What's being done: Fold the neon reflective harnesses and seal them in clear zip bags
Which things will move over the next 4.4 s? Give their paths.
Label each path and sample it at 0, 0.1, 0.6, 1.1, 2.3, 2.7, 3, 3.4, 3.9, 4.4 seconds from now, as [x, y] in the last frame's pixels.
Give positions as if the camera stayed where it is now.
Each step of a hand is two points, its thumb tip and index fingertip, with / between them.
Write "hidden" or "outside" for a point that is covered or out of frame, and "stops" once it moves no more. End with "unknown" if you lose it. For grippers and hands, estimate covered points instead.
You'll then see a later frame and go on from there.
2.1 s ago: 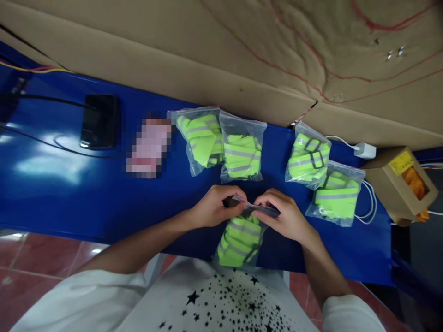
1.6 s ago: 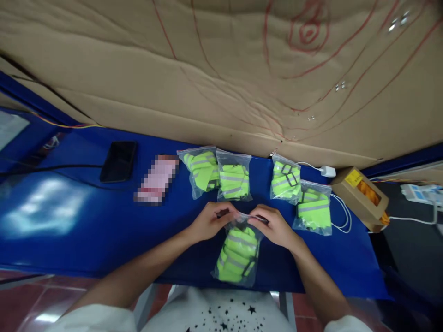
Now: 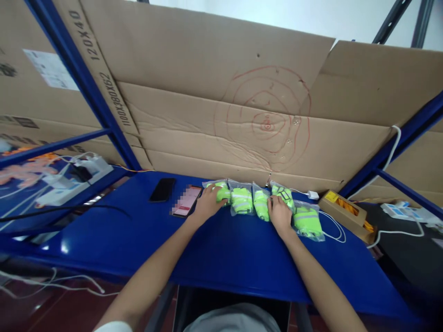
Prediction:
neon reflective harness: [221, 192] [220, 191] [241, 206] [239, 206] [233, 205] [236, 200] [256, 189] [269, 182] stops
neon reflective harness: [241, 199] [241, 199] [241, 199] [241, 199] [241, 199] [241, 199] [241, 199] [241, 199] [240, 199] [242, 215]
clear zip bag: [218, 190] [218, 189] [241, 206] [239, 208] [235, 207] [232, 196] [254, 187] [276, 168] [296, 188] [292, 195]
clear zip bag: [241, 197] [241, 197] [241, 197] [241, 197] [241, 197] [241, 197] [241, 197] [241, 197] [239, 196] [242, 214]
left hand: [227, 197]/[222, 188] [223, 193]/[220, 187] [228, 200]/[235, 202] [242, 214]/[236, 211] [243, 217]/[242, 221] [218, 187]/[220, 190] [222, 189]/[224, 192] [233, 202]/[233, 202] [236, 210]/[232, 191] [229, 208]/[234, 199]
right hand: [270, 200]/[269, 199] [270, 198]/[270, 195] [261, 204]/[258, 203] [253, 210]/[251, 211] [246, 219]/[250, 223] [250, 209]/[241, 216] [272, 189]/[273, 192] [293, 153]/[300, 161] [303, 190]/[315, 185] [257, 216]/[256, 216]

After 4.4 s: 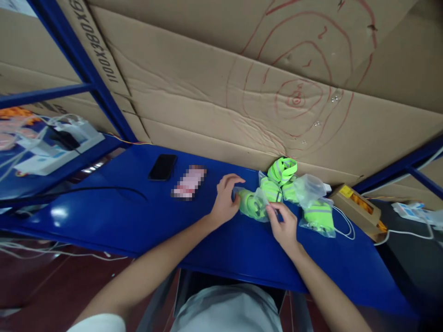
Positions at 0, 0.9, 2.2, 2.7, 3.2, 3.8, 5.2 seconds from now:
neon reflective harness: [271, 191] [271, 191] [271, 191] [271, 191] [271, 191] [262, 187] [263, 193]
neon reflective harness: [252, 205] [250, 198] [263, 168] [243, 176] stops
clear zip bag: [270, 189] [270, 189] [270, 189] [270, 189] [270, 189] [267, 186] [264, 198]
clear zip bag: [253, 204] [255, 203] [260, 166] [299, 145] [315, 164] [337, 188] [337, 188]
left hand: [238, 196]/[245, 187] [260, 219]/[254, 219] [219, 172]/[226, 170] [237, 184]/[239, 180] [262, 197]/[257, 192] [248, 194]/[251, 192] [258, 213]/[261, 209]
right hand: [269, 208]/[267, 207] [262, 211]/[260, 218] [275, 156]/[279, 161] [333, 124]/[333, 133] unknown

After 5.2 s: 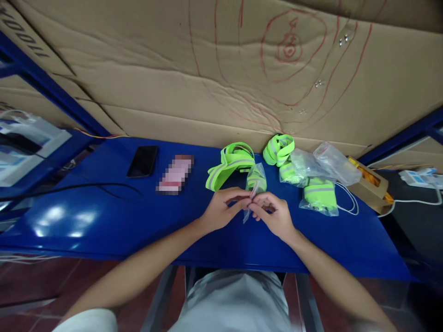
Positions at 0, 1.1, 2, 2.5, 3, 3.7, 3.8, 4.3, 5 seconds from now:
neon reflective harness: [256, 179] [246, 186] [257, 185] stops
neon reflective harness: [291, 172] [291, 172] [291, 172] [291, 172] [312, 162] [320, 181] [320, 186] [283, 186] [265, 196]
clear zip bag: [254, 187] [241, 187] [317, 148] [247, 159] [247, 159] [238, 147] [248, 149] [254, 154] [254, 154]
clear zip bag: [292, 172] [292, 172] [292, 172] [292, 172] [317, 162] [320, 182] [318, 187] [280, 187] [261, 198]
left hand: [251, 203]/[255, 197] [224, 172]/[224, 175] [250, 207]/[257, 198] [245, 197]/[251, 188] [248, 197]/[251, 191] [253, 177]/[238, 182] [260, 177]/[241, 176] [256, 160]/[257, 160] [259, 204]/[250, 203]
right hand: [251, 207]/[253, 204] [266, 180]/[261, 181] [357, 109]/[349, 119] [281, 184]/[282, 173] [343, 159]/[332, 169] [331, 171]/[317, 162] [326, 172]/[312, 164] [295, 175]/[284, 174] [251, 217]/[263, 219]

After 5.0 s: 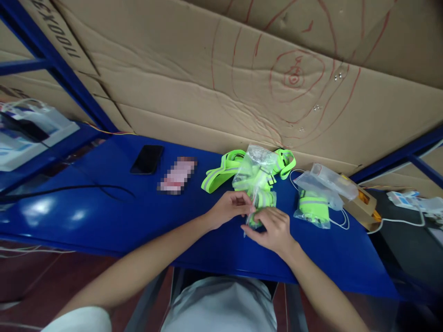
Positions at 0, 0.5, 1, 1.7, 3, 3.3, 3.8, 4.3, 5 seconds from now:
neon reflective harness: [263, 203] [266, 200] [264, 198] [260, 199] [302, 199] stops
clear zip bag: [256, 165] [256, 165] [256, 165] [256, 165] [249, 155] [245, 166] [243, 169] [254, 181] hidden
clear zip bag: [259, 205] [260, 204] [261, 199] [256, 198] [318, 154] [331, 183] [327, 181] [322, 197] hidden
left hand: [258, 210]/[249, 208] [258, 213]/[252, 208] [261, 210]/[254, 209] [245, 192]/[239, 196] [240, 185]/[238, 180] [251, 198]/[245, 188] [250, 200]/[247, 176] [251, 212]/[258, 193] [252, 279]/[260, 256]
right hand: [248, 222]/[259, 225] [255, 214]/[257, 223] [261, 212]/[263, 222] [277, 191]/[277, 195] [357, 137]/[364, 138] [271, 196]/[277, 187] [330, 180]/[329, 168] [309, 198]/[311, 186] [256, 241]/[251, 215]

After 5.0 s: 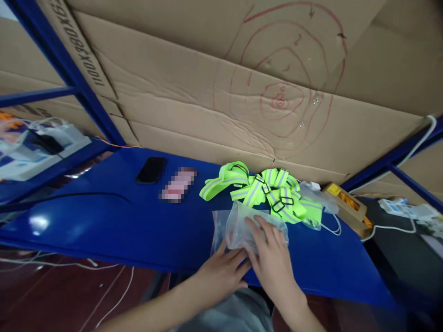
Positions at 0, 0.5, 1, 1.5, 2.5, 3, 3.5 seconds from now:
stack of clear zip bags: [248, 229] [253, 236] [260, 233] [263, 241] [254, 239] [272, 252] [250, 267]
left hand: [248, 284]/[255, 261] [220, 235]/[218, 219] [243, 228]/[233, 205] [246, 234]/[237, 208] [241, 226]/[229, 208] [244, 266]/[254, 252] [225, 247]/[229, 241]
right hand: [250, 244]/[246, 219] [240, 256]/[234, 237] [256, 250]/[247, 235] [304, 189]/[302, 189] [277, 237]/[290, 218] [280, 270]/[315, 232] [267, 292]/[269, 247]

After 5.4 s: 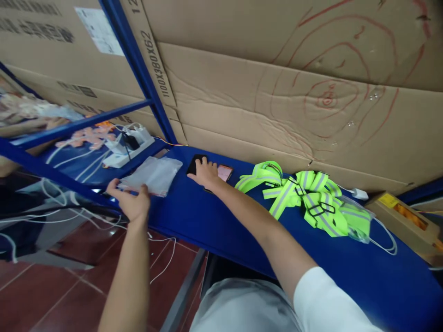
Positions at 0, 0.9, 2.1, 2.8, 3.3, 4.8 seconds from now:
neon reflective harness: [356, 220] [356, 220] [356, 220] [375, 188] [285, 195] [292, 200]
clear zip bag: [356, 221] [356, 221] [356, 221] [391, 188] [279, 197] [285, 205]
stack of clear zip bags: hidden [170, 177] [206, 194] stops
smartphone with pink screen: [223, 172] [229, 169] [238, 170] stops
right hand: [189, 175]/[199, 163] [210, 184]/[212, 170] [321, 197]/[325, 189] [368, 199]/[366, 192] [287, 209]/[280, 203] [285, 212]/[282, 209]

